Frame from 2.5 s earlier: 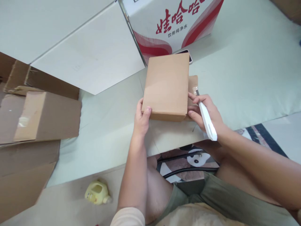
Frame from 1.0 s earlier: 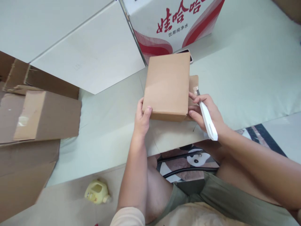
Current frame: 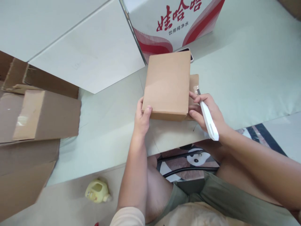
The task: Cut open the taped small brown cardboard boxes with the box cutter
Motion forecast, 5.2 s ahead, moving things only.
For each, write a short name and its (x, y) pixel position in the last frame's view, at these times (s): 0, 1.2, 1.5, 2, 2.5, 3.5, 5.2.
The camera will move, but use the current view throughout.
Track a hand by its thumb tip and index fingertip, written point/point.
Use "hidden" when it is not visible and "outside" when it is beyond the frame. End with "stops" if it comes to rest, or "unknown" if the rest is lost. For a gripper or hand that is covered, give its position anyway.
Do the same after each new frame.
small brown cardboard box: (167, 85) (168, 85) (168, 85) (167, 87) (167, 88) (164, 88) (161, 86)
white box cutter: (208, 117) (208, 117) (208, 117) (209, 117) (211, 121) (200, 123) (191, 119)
left hand: (149, 106)/(147, 97) (149, 106)/(147, 98) (150, 106)/(147, 98) (150, 107)/(148, 99) (149, 106)/(147, 99) (144, 102)/(146, 98) (143, 102)/(146, 99)
right hand: (186, 113)/(193, 105) (186, 113)/(193, 105) (186, 112)/(193, 104) (188, 113)/(193, 105) (189, 114)/(194, 108) (176, 120)/(184, 110) (175, 119)/(180, 108)

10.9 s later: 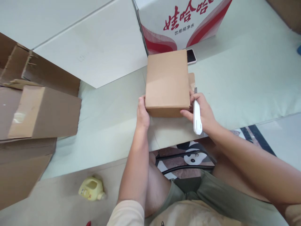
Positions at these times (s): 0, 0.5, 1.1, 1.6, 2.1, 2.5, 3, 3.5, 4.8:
small brown cardboard box: (168, 83) (173, 80) (168, 80) (164, 80) (181, 83) (184, 82) (189, 80) stops
white box cutter: (197, 114) (206, 111) (217, 105) (208, 104) (258, 112) (245, 125) (251, 131) (248, 132) (251, 146)
left hand: (138, 97)/(152, 95) (152, 97)/(149, 92) (154, 107)/(144, 84) (157, 109)/(156, 90) (187, 121)/(183, 101) (194, 127)/(194, 108) (198, 133)/(199, 113) (198, 132)/(198, 113) (193, 127)/(195, 110)
right hand: (179, 112)/(190, 105) (188, 104)/(196, 100) (197, 96)/(197, 98) (191, 97)/(196, 97) (256, 106)/(239, 85) (238, 115)/(213, 108) (216, 110)/(208, 106) (216, 112)/(210, 107) (214, 122)/(207, 121)

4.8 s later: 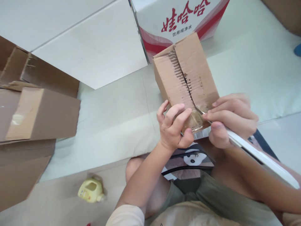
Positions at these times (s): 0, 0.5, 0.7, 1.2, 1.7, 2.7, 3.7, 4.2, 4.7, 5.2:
small brown cardboard box: (185, 83) (185, 84) (183, 87) (178, 87) (180, 85) (187, 83) stops
white box cutter: (247, 148) (251, 142) (253, 139) (257, 133) (259, 127) (254, 131) (233, 135) (235, 136) (238, 136) (239, 135)
left hand: (190, 129)/(192, 111) (187, 127)/(189, 111) (184, 125)/(183, 108) (171, 118)/(171, 102) (179, 125)/(178, 106) (186, 127)/(188, 109) (187, 127)/(189, 109) (187, 126)/(188, 108) (186, 125)/(187, 107) (184, 124)/(186, 106)

